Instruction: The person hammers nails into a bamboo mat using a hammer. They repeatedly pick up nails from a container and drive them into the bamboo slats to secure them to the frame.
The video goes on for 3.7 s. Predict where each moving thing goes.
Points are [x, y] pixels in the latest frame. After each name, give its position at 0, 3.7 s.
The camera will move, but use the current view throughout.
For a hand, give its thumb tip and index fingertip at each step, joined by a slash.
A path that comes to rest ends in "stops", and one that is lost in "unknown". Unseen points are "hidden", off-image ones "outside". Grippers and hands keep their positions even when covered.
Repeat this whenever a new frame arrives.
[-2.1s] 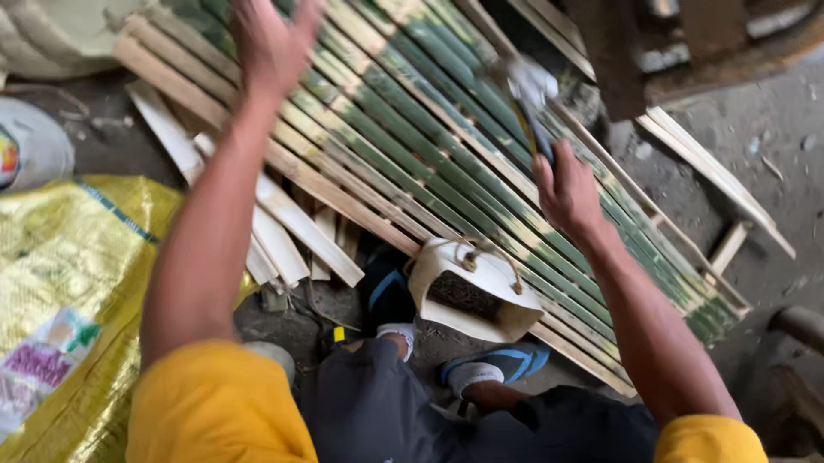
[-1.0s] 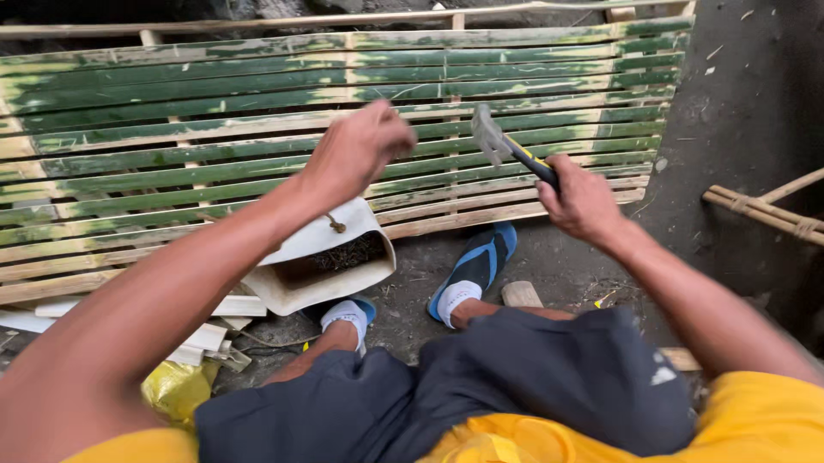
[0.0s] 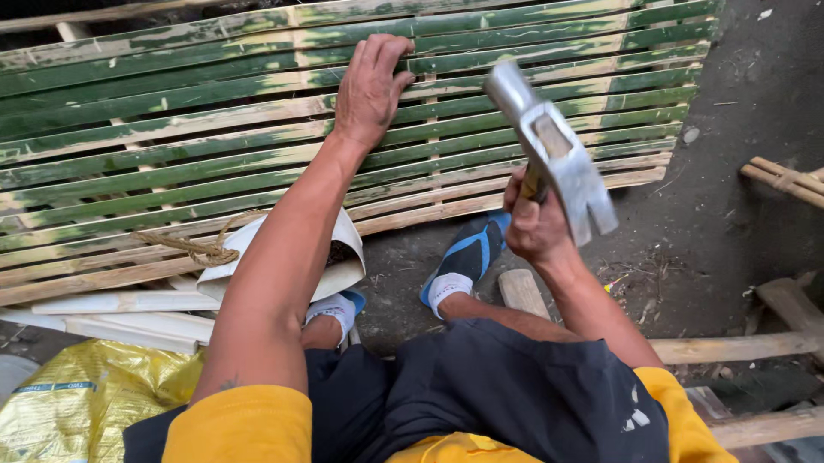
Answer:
claw hammer with black and yellow handle: [543, 165] [251, 98]
left hand: [410, 78]/[408, 47] [93, 195]/[96, 183]
right hand: [506, 174]/[508, 158] [272, 131]/[291, 123]

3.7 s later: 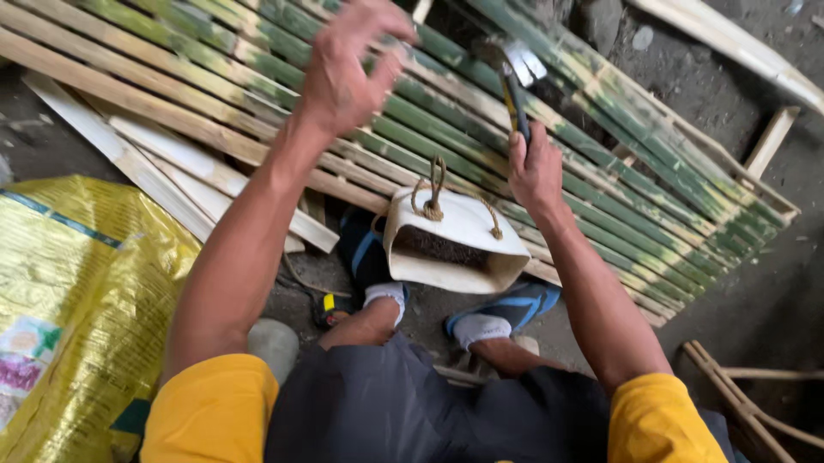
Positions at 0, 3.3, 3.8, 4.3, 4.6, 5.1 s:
claw hammer with black and yellow handle: [514, 95] outside outside [567, 41] [620, 207] [597, 239]
right hand: [513, 131]/[521, 133] outside outside [571, 96]/[582, 87] [610, 243]/[612, 245] [578, 260]/[571, 262]

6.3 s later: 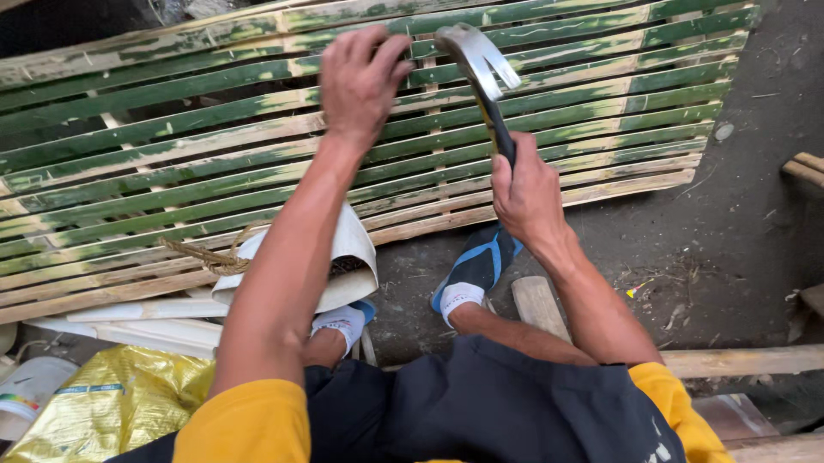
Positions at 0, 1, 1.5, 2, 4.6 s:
claw hammer with black and yellow handle: [492, 109] [473, 106] [495, 100] [491, 91] [163, 168]
left hand: [410, 62]/[403, 44] [377, 67]/[369, 49] [373, 78]/[370, 56] [357, 270]/[357, 263] [86, 205]/[86, 198]
right hand: [499, 157]/[509, 139] [496, 155]/[499, 149] [492, 139]/[503, 129] [492, 136]/[501, 129] [148, 217]/[157, 181]

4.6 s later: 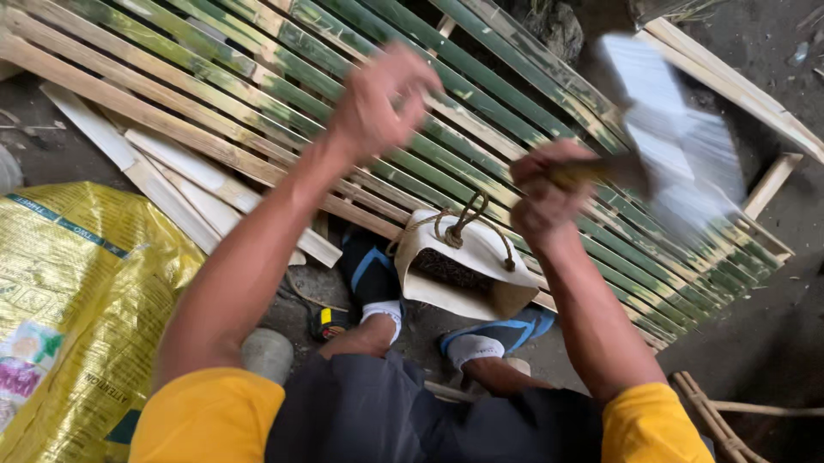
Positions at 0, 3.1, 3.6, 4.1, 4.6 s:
claw hammer with black and yellow handle: [621, 170] outside outside [600, 94] [612, 262]
right hand: [524, 165]/[536, 143] outside outside [601, 144]/[612, 135] [595, 289]/[589, 289]

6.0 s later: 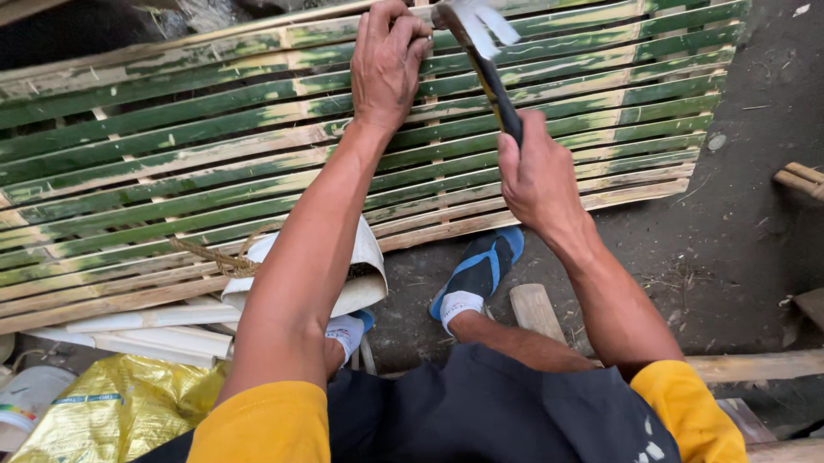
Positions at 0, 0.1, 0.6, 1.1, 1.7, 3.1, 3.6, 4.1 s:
claw hammer with black and yellow handle: [492, 80] [515, 91] [559, 118] [611, 136] [492, 104] [134, 151] [92, 150] [230, 163]
left hand: [427, 41]/[421, 31] [425, 39]/[421, 30] [418, 44]/[420, 30] [394, 122]/[398, 111] [350, 277]/[358, 261] unknown
right hand: [506, 139]/[517, 122] [512, 153]/[525, 129] [537, 189]/[542, 172] [528, 181]/[541, 152] [494, 154]/[512, 147] [159, 188]/[171, 165] [143, 186]/[157, 168] [256, 195]/[263, 180]

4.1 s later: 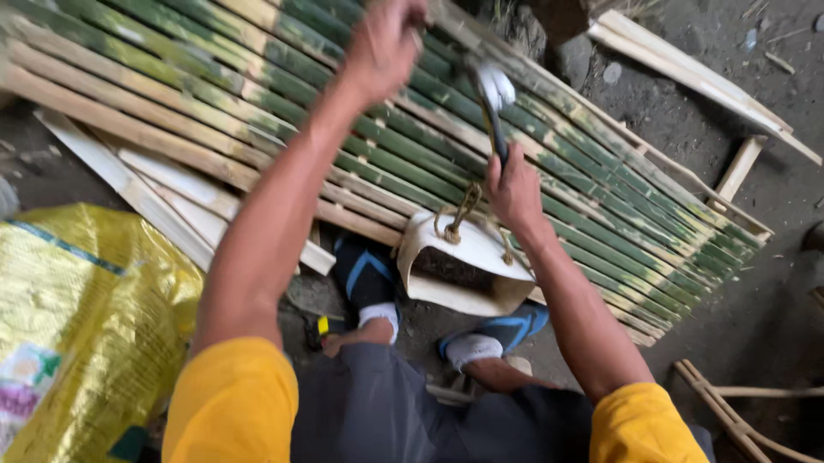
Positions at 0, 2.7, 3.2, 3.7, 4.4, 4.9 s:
claw hammer with black and yellow handle: [494, 122] outside outside [544, 109] [580, 235] [586, 229]
right hand: [490, 155]/[504, 150] outside outside [548, 151]/[564, 148] [568, 260]/[566, 262] [574, 252]/[569, 255]

